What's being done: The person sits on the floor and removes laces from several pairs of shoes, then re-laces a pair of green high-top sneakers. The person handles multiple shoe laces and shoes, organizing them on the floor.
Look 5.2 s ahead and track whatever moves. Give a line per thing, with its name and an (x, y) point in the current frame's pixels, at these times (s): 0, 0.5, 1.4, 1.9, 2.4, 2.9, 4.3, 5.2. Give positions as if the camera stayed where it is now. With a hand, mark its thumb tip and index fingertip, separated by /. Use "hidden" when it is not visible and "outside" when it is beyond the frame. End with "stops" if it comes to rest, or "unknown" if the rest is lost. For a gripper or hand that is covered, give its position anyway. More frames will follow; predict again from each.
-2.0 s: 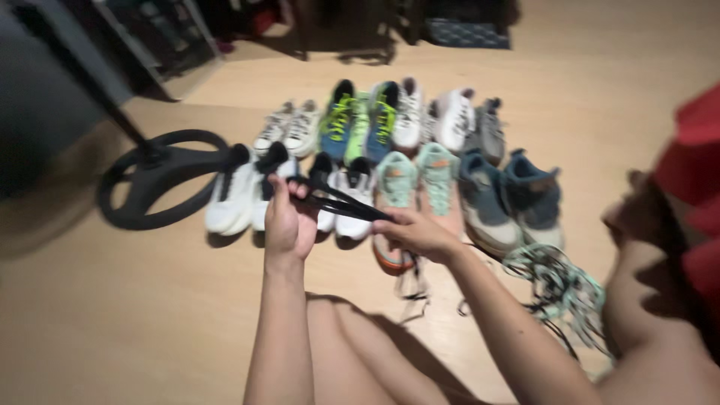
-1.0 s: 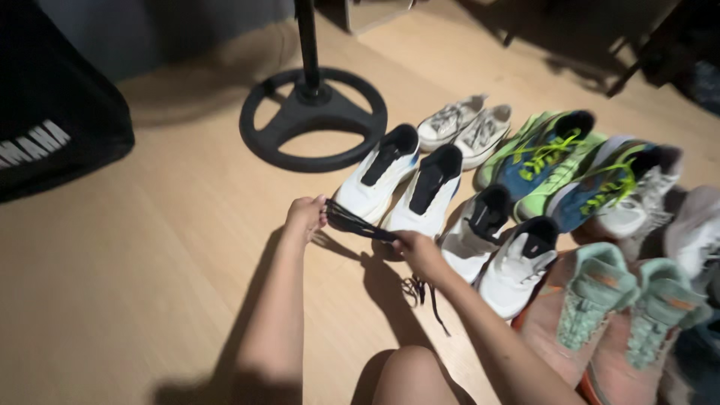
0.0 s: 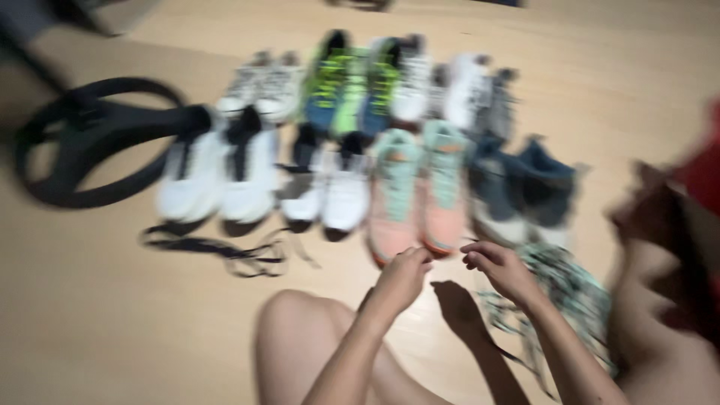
black shoelaces: (540, 287) (533, 305) (599, 310) (597, 292) (656, 301) (677, 272) (616, 308) (639, 309)
left hand: (428, 265)/(428, 260) (483, 311)/(481, 308) (476, 249)/(483, 257) (544, 248)/(555, 232) (588, 259)/(608, 241) (580, 265)/(597, 272) (528, 272)/(518, 277) (562, 305)/(563, 302)
right hand: (474, 256)/(466, 253) (542, 317)/(540, 314) (643, 308)/(633, 309) (590, 317)/(597, 303) outside/(716, 260) outside outside/(712, 275) (569, 305)/(554, 296)

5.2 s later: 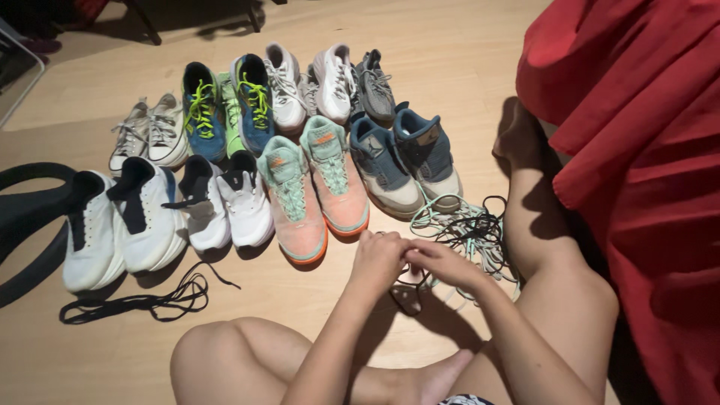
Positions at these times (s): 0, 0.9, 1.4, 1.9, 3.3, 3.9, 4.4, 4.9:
black shoelaces: (461, 234) (461, 231) (449, 235) (443, 245) (315, 236) (329, 214) (298, 200) (237, 237)
left hand: (405, 255)/(406, 252) (400, 259)/(395, 260) (343, 226)/(354, 222) (314, 234)/(315, 231) (271, 184)/(298, 175) (327, 233)/(329, 245) (226, 188)/(253, 191) (177, 186)/(186, 190)
right hand: (413, 253)/(406, 250) (398, 243)/(394, 252) (357, 240)/(353, 251) (324, 258)/(320, 264) (245, 180)/(210, 151) (341, 73)/(333, 58) (385, 204)/(375, 196) (238, 259)/(236, 246)

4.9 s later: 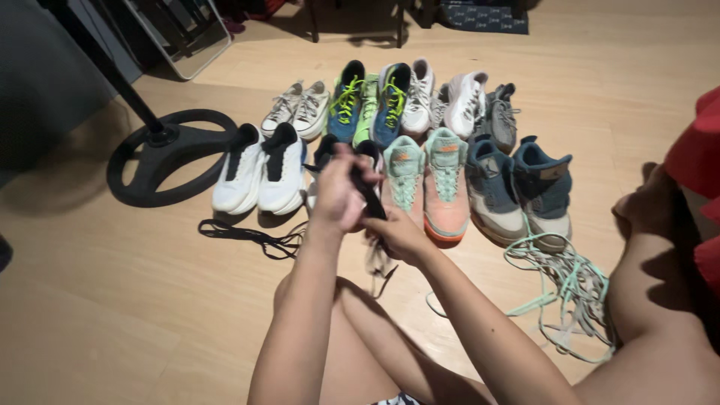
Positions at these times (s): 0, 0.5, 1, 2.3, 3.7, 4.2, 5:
black shoelaces: (371, 205) (292, 165) (325, 223) (361, 233) stops
mint green shoelaces: (557, 283) (557, 283) (557, 283) (515, 270) (501, 261) (506, 269) (489, 274)
left hand: (345, 150)/(350, 155) (249, 188)/(261, 185) (308, 229)/(309, 237) (444, 277)/(444, 277) (405, 260)/(396, 256) (446, 244)/(445, 245) (396, 226)/(399, 235)
right hand: (363, 224)/(360, 215) (348, 162)/(343, 176) (366, 234)/(366, 236) (562, 299)/(569, 288) (562, 262)/(547, 261) (590, 257)/(585, 266) (596, 272)/(595, 286)

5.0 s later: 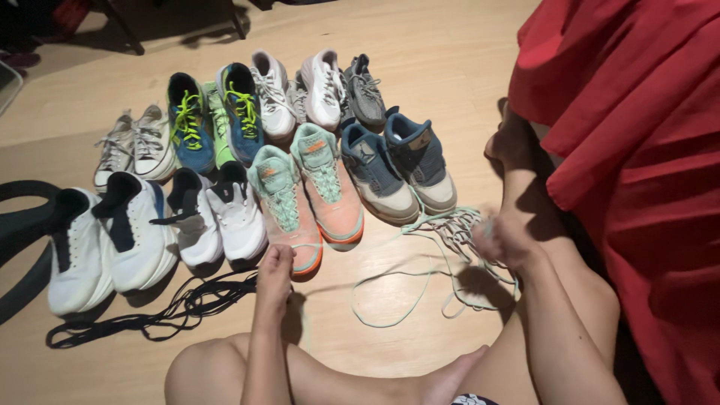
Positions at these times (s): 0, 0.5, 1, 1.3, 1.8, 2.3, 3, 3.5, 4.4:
mint green shoelaces: (394, 259) (410, 292) (407, 300) (414, 300) (399, 294) (373, 286) (396, 301) (385, 302) (400, 302)
left hand: (288, 246)/(295, 254) (382, 268)/(399, 262) (387, 293)/(397, 288) (416, 304)/(413, 305) (416, 321)/(421, 319) (356, 238)/(375, 237) (378, 280)/(387, 289) (366, 224)/(385, 228) (379, 244)/(389, 241)
right hand: (481, 220)/(484, 234) (432, 251)/(435, 249) (420, 356)/(422, 355) (415, 260)/(423, 264) (396, 274)/(392, 282) (379, 298)/(384, 306) (426, 197)/(404, 199) (378, 271)/(375, 282) (406, 231)/(388, 228)

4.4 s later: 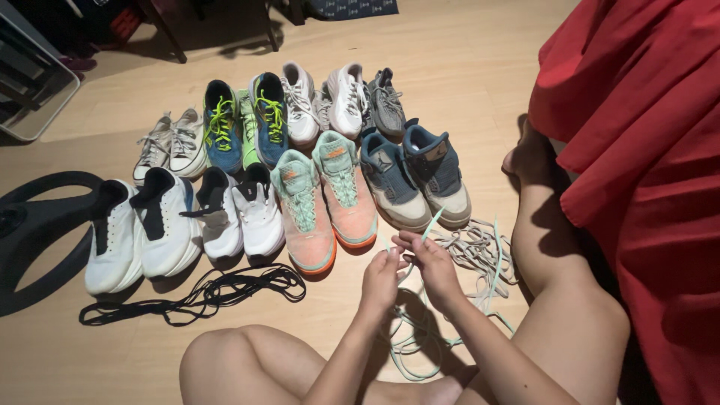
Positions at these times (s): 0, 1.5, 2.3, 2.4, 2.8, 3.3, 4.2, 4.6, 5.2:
mint green shoelaces: (411, 309) (376, 291) (395, 195) (392, 200) (383, 259) (353, 251) (307, 266) (314, 262) (338, 289)
left hand: (392, 251)/(402, 249) (377, 237)/(382, 233) (317, 253)/(318, 253) (312, 251)/(316, 245) (332, 277)/(308, 246) (344, 222)/(351, 229) (201, 195)/(223, 184) (295, 275)/(282, 248) (336, 202)/(335, 215)
right hand: (420, 239)/(402, 235) (332, 232)/(337, 243) (496, 95)/(496, 106) (503, 104)/(493, 120) (448, 196)/(447, 183) (374, 203)/(371, 192) (339, 274)/(339, 254) (372, 191)/(384, 199) (332, 289)/(335, 267)

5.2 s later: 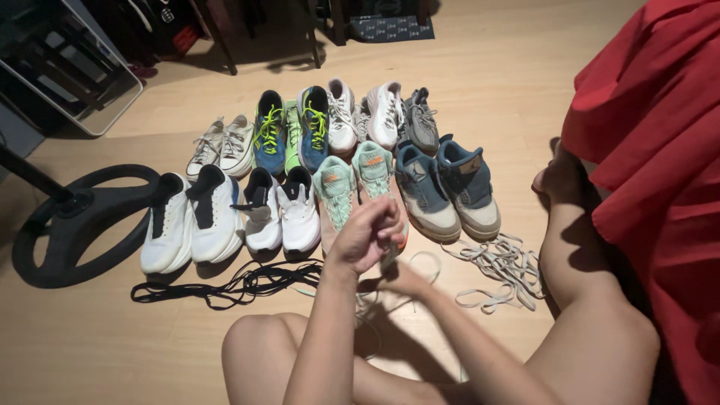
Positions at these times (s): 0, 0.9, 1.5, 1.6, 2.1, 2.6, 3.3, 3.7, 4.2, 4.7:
mint green shoelaces: (377, 281) (363, 235) (393, 241) (389, 262) (356, 272) (371, 264) stops
beige shoelaces: (506, 268) (506, 268) (506, 268) (506, 268) (506, 268) (524, 232) (477, 217) (475, 221) (501, 214) (503, 230)
left hand: (383, 201)/(380, 213) (388, 233)/(377, 217) (365, 258)/(356, 268) (362, 272)/(353, 277) (403, 277)/(398, 267) (462, 290)/(458, 286) (431, 280)/(428, 271) (435, 273)/(432, 266) (439, 233)/(451, 237) (374, 225)/(377, 232)
right hand: (365, 287)/(368, 268) (336, 221)/(341, 226) (437, 236)/(431, 231) (430, 263)/(423, 256) (476, 279)/(476, 274) (488, 305)/(487, 297) (482, 251)/(478, 231) (487, 242)/(487, 233) (490, 240)/(480, 240) (518, 284)/(510, 282)

